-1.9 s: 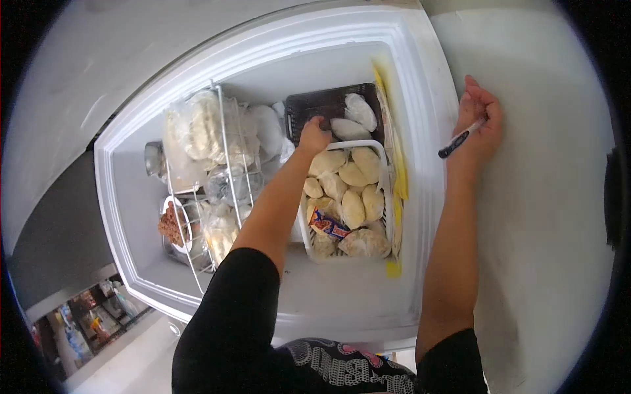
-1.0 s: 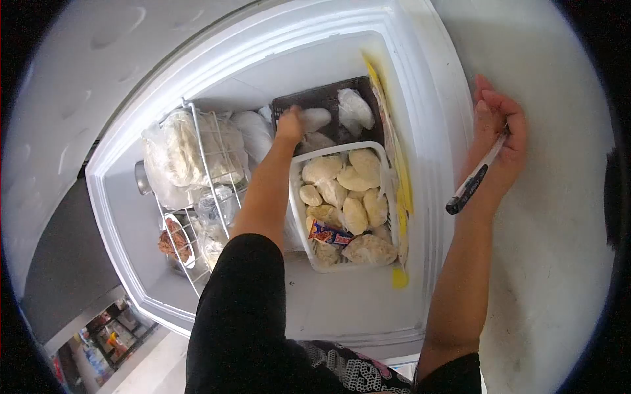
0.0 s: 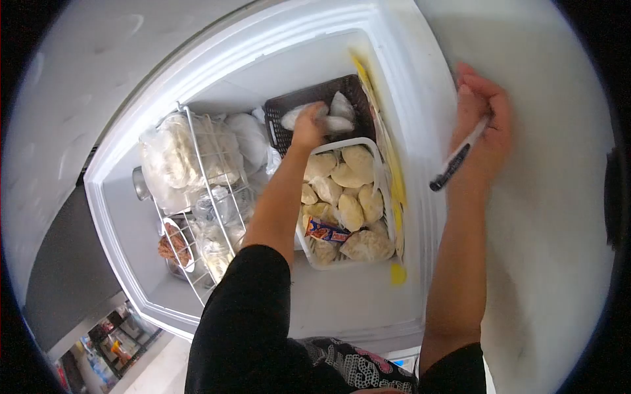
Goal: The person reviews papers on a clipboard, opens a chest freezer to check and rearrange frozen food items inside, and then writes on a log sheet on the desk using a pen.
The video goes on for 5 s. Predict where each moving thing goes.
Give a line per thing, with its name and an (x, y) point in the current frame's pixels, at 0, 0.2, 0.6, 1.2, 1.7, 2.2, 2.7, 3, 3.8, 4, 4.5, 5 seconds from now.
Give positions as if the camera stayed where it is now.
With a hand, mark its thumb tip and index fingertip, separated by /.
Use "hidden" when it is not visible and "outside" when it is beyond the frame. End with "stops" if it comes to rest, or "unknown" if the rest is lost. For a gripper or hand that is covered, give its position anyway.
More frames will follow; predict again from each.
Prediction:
clear pen with black cap: (460, 154) (445, 145) (368, 318) outside (491, 384) hidden hidden hidden (589, 257) (596, 244) (594, 227) (593, 226)
white wrapped frozen food piece: (336, 124) (325, 135) (325, 135) hidden hidden hidden hidden hidden hidden hidden hidden hidden
left hand: (321, 121)/(321, 108) (295, 127)/(291, 116) (331, 257)/(328, 252) (431, 388)/(429, 391) (511, 359)/(512, 362) (560, 297)/(561, 298) (486, 232)/(483, 226) (537, 242)/(533, 238) (546, 253)/(542, 252) (554, 257)/(551, 257) (574, 242)/(569, 235) (574, 241)/(568, 234)
right hand: (463, 88)/(465, 79) (461, 90)/(463, 77) (386, 288)/(391, 276) outside/(477, 393) (498, 378)/(496, 375) (471, 354)/(469, 353) (515, 317)/(514, 317) (535, 307)/(533, 307) (589, 251)/(587, 252) (597, 235)/(596, 235) (596, 217)/(596, 217) (596, 217)/(596, 217)

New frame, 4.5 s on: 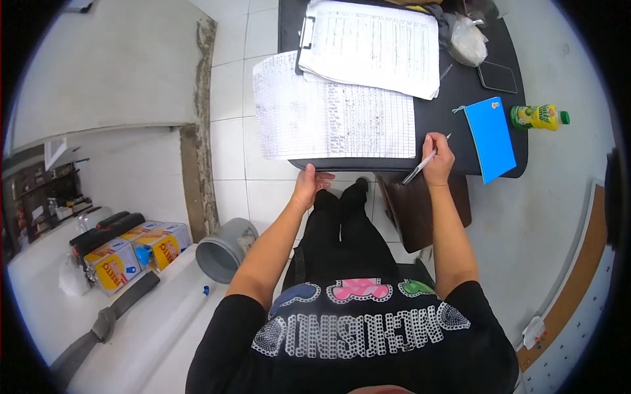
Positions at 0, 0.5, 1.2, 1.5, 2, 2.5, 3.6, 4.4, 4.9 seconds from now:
clear pen with black cap: (424, 163) (421, 160) (412, 110) (376, 109) (335, 82) (336, 87) (339, 87) (359, 90) (376, 89)
left hand: (309, 165)/(325, 165) (312, 166)/(325, 163) (310, 172)/(318, 163) (310, 175)/(317, 164) (311, 173)/(316, 158) (311, 174)/(317, 160) (312, 178)/(320, 166) (311, 179)/(317, 162) (312, 180)/(321, 177)
right hand: (428, 137)/(429, 137) (428, 136)/(429, 136) (423, 87)/(423, 77) (380, 80)/(376, 67) (334, 63)/(332, 46) (338, 69)/(329, 52) (345, 69)/(334, 50) (364, 73)/(356, 53) (382, 75)/(377, 57)

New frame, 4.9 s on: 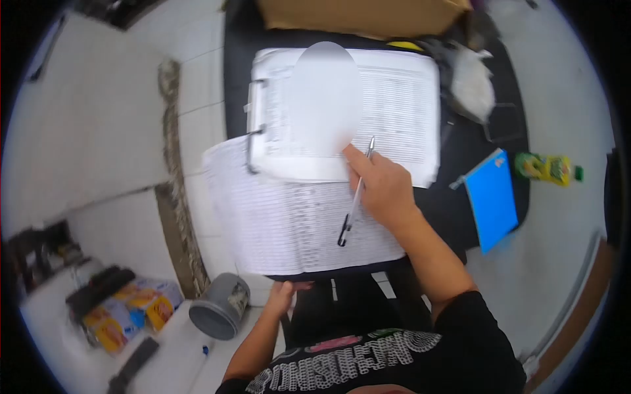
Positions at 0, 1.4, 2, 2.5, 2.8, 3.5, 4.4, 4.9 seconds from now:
clear pen with black cap: (356, 194) (419, 219) (389, 239) (366, 250) (315, 256) (291, 243) (293, 248) (302, 246)
clipboard with printed sheets: (345, 115) (331, 182) (324, 175) (324, 166) stops
left hand: (290, 283)/(300, 270) (257, 272)/(255, 265) (270, 258)/(273, 249) (282, 256)/(279, 239) (272, 259)/(270, 236) (268, 256)/(269, 229) (267, 251)/(271, 231) (268, 249)/(271, 233)
right hand: (363, 169)/(355, 144) (415, 203)/(427, 201) (399, 219)/(402, 211) (367, 230)/(364, 219) (321, 231)/(298, 217) (299, 225)/(267, 204) (298, 226)/(280, 200) (311, 226)/(296, 197)

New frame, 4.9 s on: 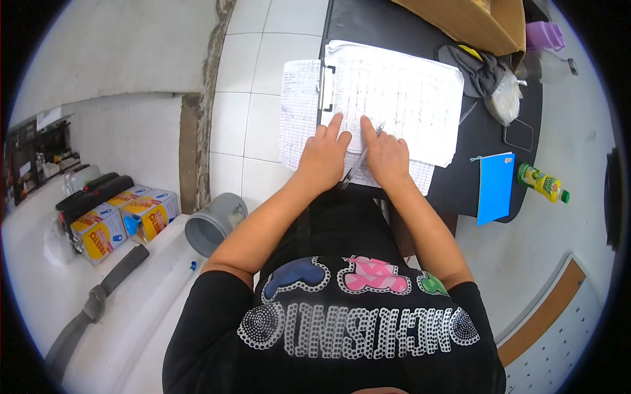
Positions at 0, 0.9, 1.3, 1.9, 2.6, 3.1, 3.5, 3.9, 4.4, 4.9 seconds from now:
clear pen with black cap: (361, 158) (387, 159) (396, 160) (413, 160) (425, 162) (426, 163) (451, 143) (464, 153) (481, 216) (402, 245)
clipboard with printed sheets: (391, 102) (391, 102) (391, 102) (391, 102) (393, 104) (390, 102) (390, 96) (396, 91) (392, 95) (392, 95)
left hand: (337, 151)/(345, 139) (336, 154)/(346, 139) (337, 155)/(347, 139) (341, 152)/(347, 138) (349, 154)/(352, 135) (351, 153)/(353, 133) (353, 143)/(354, 126) (360, 138)/(358, 125) (377, 232)/(372, 222) (373, 224)/(367, 209)
right hand: (373, 144)/(368, 119) (403, 148)/(403, 123) (412, 149)/(414, 126) (427, 150)/(431, 130) (441, 154)/(443, 135) (439, 152)/(443, 135) (461, 134)/(464, 125) (472, 141)/(475, 135) (479, 192)/(471, 183) (385, 238)/(384, 242)

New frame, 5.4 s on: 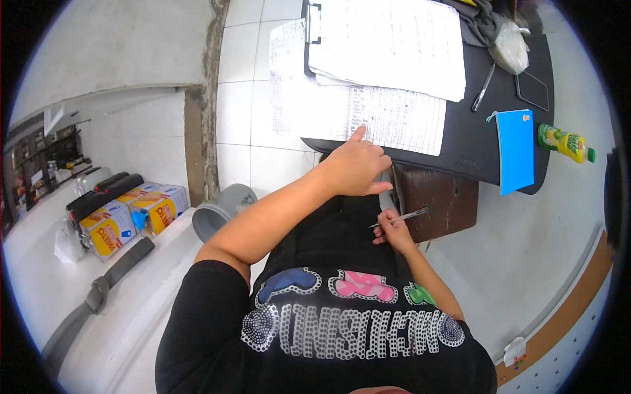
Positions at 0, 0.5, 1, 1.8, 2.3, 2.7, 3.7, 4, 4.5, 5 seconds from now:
clear pen with black cap: (401, 218) (461, 200) (456, 145) (454, 144) stops
left hand: (386, 187)/(377, 169) (405, 192)/(398, 173) (408, 199)/(402, 182) (399, 201)/(394, 185) (396, 199)/(391, 184) (396, 198)/(391, 183) (400, 198)/(391, 183) stops
right hand: (379, 215)/(379, 221) (433, 183)/(436, 191) (425, 119)/(430, 132) stops

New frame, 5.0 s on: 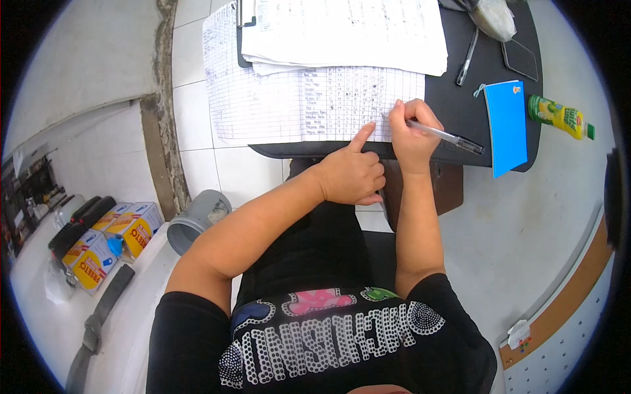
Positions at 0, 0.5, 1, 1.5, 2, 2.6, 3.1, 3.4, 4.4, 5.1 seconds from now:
clear pen with black cap: (437, 133) (441, 131) (435, 129) (434, 128) (431, 128) (440, 125) (438, 127) (437, 128) (452, 124) (448, 114)
clipboard with printed sheets: (342, 27) (342, 27) (342, 27) (342, 27) (342, 27) (342, 27) (342, 27) (342, 27) (342, 27) (341, 14)
left hand: (380, 198)/(365, 184) (378, 198)/(366, 183) (379, 198)/(366, 183) (379, 198)/(366, 183) (378, 198)/(366, 183) (379, 198)/(366, 183) (379, 198)/(366, 184) (380, 199)/(368, 183) (385, 205)/(372, 190) (260, 33)/(232, 28)
right hand: (397, 103)/(405, 120) (402, 97)/(411, 113) (394, 102)/(402, 120) (395, 102)/(403, 120) (393, 102)/(402, 119) (404, 100)/(412, 118) (399, 101)/(406, 119) (398, 101)/(405, 119) (420, 100)/(429, 119) (413, 96)/(422, 112)

